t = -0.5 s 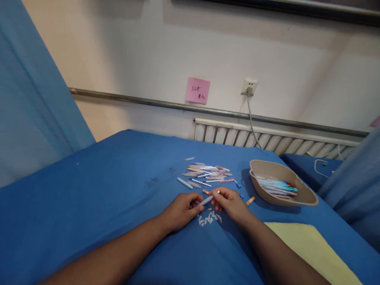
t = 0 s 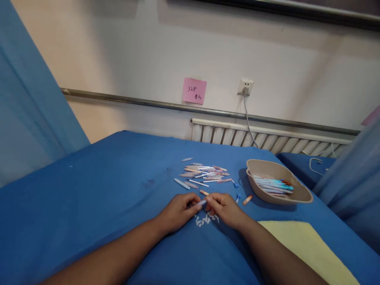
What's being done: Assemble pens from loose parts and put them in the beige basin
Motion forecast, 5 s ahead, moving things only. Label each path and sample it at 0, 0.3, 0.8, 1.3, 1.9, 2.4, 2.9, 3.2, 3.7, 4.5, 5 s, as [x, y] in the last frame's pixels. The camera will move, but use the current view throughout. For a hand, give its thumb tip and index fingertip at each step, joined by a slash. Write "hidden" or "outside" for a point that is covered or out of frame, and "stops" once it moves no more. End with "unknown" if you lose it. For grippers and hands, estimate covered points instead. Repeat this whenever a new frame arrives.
pale lavender-blue pen barrel: [201, 203] [202, 203] [201, 204] [196, 208] [200, 203] [200, 204] [202, 201] [202, 201] [201, 202] [204, 196] [201, 191]
light blue pen barrel: [182, 184] [182, 184] [182, 184] [188, 187] [192, 193] [192, 193] [192, 193] [192, 193] [192, 193] [192, 193] hidden
gray pen barrel: [191, 185] [191, 185] [191, 185] [191, 185] [191, 185] [192, 181] [200, 187] [201, 190] [194, 189] [192, 187] hidden
left hand: [203, 206]/[202, 210] [203, 206]/[203, 211] [204, 205]/[206, 210] [183, 187]/[186, 186] [180, 181]/[182, 179] [189, 183]/[189, 182] [195, 190]/[197, 188] [196, 192]/[200, 189] [189, 189]/[191, 188] [203, 202]/[202, 207] [203, 197]/[202, 198]
right hand: [207, 198]/[207, 210] [207, 198]/[207, 211] [205, 200]/[207, 211] [205, 201]/[207, 212] [211, 195]/[212, 206] [210, 196]/[212, 206] [212, 195]/[213, 204] [212, 195]/[213, 205] [211, 195]/[213, 205] [213, 192]/[214, 203] [237, 195]/[240, 192]

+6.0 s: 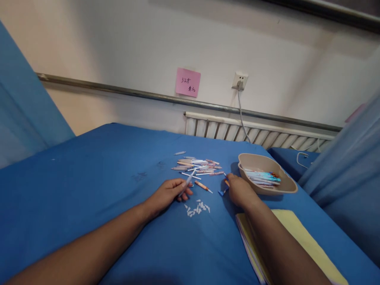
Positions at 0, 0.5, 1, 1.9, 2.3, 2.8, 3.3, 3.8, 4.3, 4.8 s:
pale lavender-blue pen barrel: [189, 180] [190, 182] [194, 188] [193, 187] [192, 187] [188, 189] [188, 195] [188, 185] [188, 188] [189, 188]
orange pen upper barrel: [227, 183] [216, 181] [209, 180] [206, 187] [206, 187] [206, 189] [201, 193] [199, 178] [199, 183] [200, 182]
left hand: [190, 183]/[193, 188] [191, 186]/[193, 190] [193, 194]/[193, 196] [191, 185]/[191, 184] [189, 183]/[189, 186] [192, 192]/[189, 191] [192, 199]/[196, 201] [192, 189]/[191, 189] [192, 192]/[192, 194] [193, 193]/[193, 193]
right hand: [231, 184]/[227, 181] [216, 175]/[218, 172] [214, 175]/[217, 172] [204, 189]/[203, 190] [204, 189]/[203, 191] [203, 191]/[202, 192] [196, 197]/[193, 197] [222, 185]/[225, 185] [219, 171]/[220, 169] [214, 174]/[215, 172]

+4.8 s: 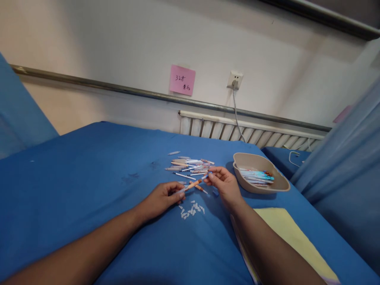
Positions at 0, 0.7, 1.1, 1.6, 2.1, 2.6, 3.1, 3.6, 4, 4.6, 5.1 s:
pale lavender-blue pen barrel: [183, 190] [183, 189] [180, 190] [183, 194] [184, 195] [185, 192] [186, 193] [210, 168] [256, 160] [256, 166] [258, 166]
orange pen upper barrel: [195, 184] [194, 182] [193, 184] [195, 190] [196, 189] [195, 185] [195, 187] [221, 163] [266, 160] [263, 166] [267, 166]
blue pen clicker: [207, 176] [204, 177] [206, 179] [205, 185] [207, 182] [204, 180] [205, 180] [233, 158] [278, 159] hidden hidden
left hand: [187, 195]/[187, 195] [186, 193]/[187, 194] [186, 194]/[185, 196] [188, 198]/[189, 201] [189, 197]/[190, 202] [188, 195]/[190, 193] [190, 195]/[189, 197] [215, 170]/[214, 170] [260, 161]/[255, 161] [255, 168]/[252, 166] [257, 166]/[255, 165]
right hand: [209, 175]/[210, 172] [207, 177]/[208, 175] [205, 180]/[207, 177] [206, 178]/[210, 186] [215, 174]/[206, 178] [208, 174]/[207, 179] [215, 172]/[201, 179] [205, 172]/[202, 179] [200, 179]/[196, 174] [200, 185]/[189, 172] [200, 182]/[192, 172]

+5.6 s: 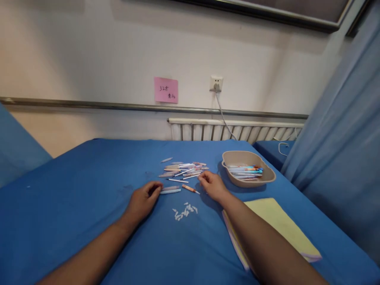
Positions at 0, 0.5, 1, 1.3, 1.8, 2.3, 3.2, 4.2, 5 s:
light blue pen barrel: [171, 192] [171, 192] [171, 192] [171, 192] [171, 192] [174, 198] [171, 194] [168, 215] [169, 197]
white ink refill: [179, 180] [179, 180] [179, 180] [176, 184] [176, 174] [185, 184] [186, 189] hidden hidden
left hand: [164, 185]/[165, 184] [162, 186]/[163, 184] [168, 192]/[171, 188] [170, 199]/[171, 195] [168, 201]/[170, 198] [173, 201]/[174, 198] [171, 196]/[171, 196] [176, 207]/[180, 207] [173, 193]/[175, 192]
right hand: [199, 179]/[198, 181] [203, 179]/[203, 181] [201, 183]/[198, 181] [185, 187]/[185, 185] [186, 181]/[184, 179] [193, 181]/[195, 185] [195, 181]/[196, 185] [180, 202]/[174, 195] [197, 192]/[197, 188]

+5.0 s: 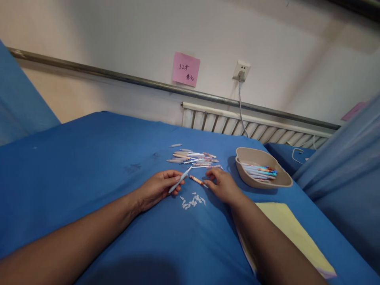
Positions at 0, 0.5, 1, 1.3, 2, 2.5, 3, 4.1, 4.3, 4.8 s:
light blue pen barrel: [179, 181] [179, 181] [179, 181] [179, 181] [171, 171] [183, 173] [185, 177] [186, 182] [187, 183] [180, 186]
orange pen upper barrel: [197, 180] [197, 177] [198, 176] [198, 176] [197, 178] [200, 172] [200, 173] [196, 180] [199, 183] [195, 186]
thin pink pen part: [216, 166] [216, 166] [212, 172] [210, 175] hidden hidden hidden hidden hidden [211, 175]
left hand: [183, 179]/[185, 178] [183, 178]/[184, 178] [182, 178]/[183, 178] [182, 178]/[183, 178] [174, 170]/[174, 169] [181, 175]/[180, 175] [182, 179]/[183, 178] [184, 183]/[185, 182] [185, 184]/[186, 185] [186, 189]/[187, 179]
right hand: [206, 182]/[206, 177] [209, 180]/[204, 176] [215, 174]/[214, 170] [213, 176]/[211, 175] [205, 180]/[202, 176] [203, 176]/[200, 176] [206, 173]/[204, 172] [201, 180]/[199, 179] [199, 185]/[195, 183] [197, 185]/[193, 188]

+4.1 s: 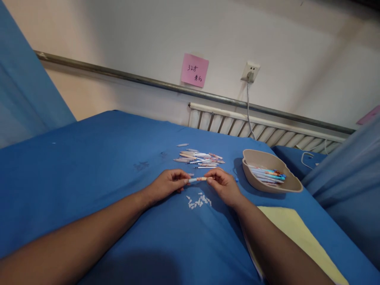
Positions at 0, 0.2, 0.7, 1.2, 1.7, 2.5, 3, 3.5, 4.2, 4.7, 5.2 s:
light blue pen barrel: [192, 180] [194, 182] [187, 184] [188, 181] [193, 182] [192, 179] [188, 174] [182, 172] [199, 169] [200, 172] [199, 172]
orange pen upper barrel: [204, 179] [206, 182] [202, 185] [206, 182] [206, 183] [206, 173] [200, 166] [192, 157] [210, 162] [211, 165] [211, 168]
blue pen clicker: [233, 177] [233, 177] [233, 177] [233, 177] [233, 177] [233, 177] [233, 177] [233, 177] [231, 169] [229, 163] [223, 167]
left hand: [192, 182]/[192, 181] [192, 183]/[192, 184] [193, 187]/[194, 178] [194, 185]/[191, 179] [192, 180]/[192, 180] [193, 182]/[190, 181] [190, 176]/[190, 174] [184, 173]/[186, 173] [203, 168]/[203, 172] [205, 172]/[204, 175] [204, 174]/[203, 178]
right hand: [208, 180]/[206, 178] [205, 184]/[202, 182] [204, 184]/[199, 187] [203, 184]/[201, 184] [204, 184]/[202, 186] [223, 166]/[215, 166] [223, 186]/[225, 184] [237, 177]/[238, 175] [236, 180]/[231, 176] [227, 164]/[226, 163] [223, 167]/[222, 166]

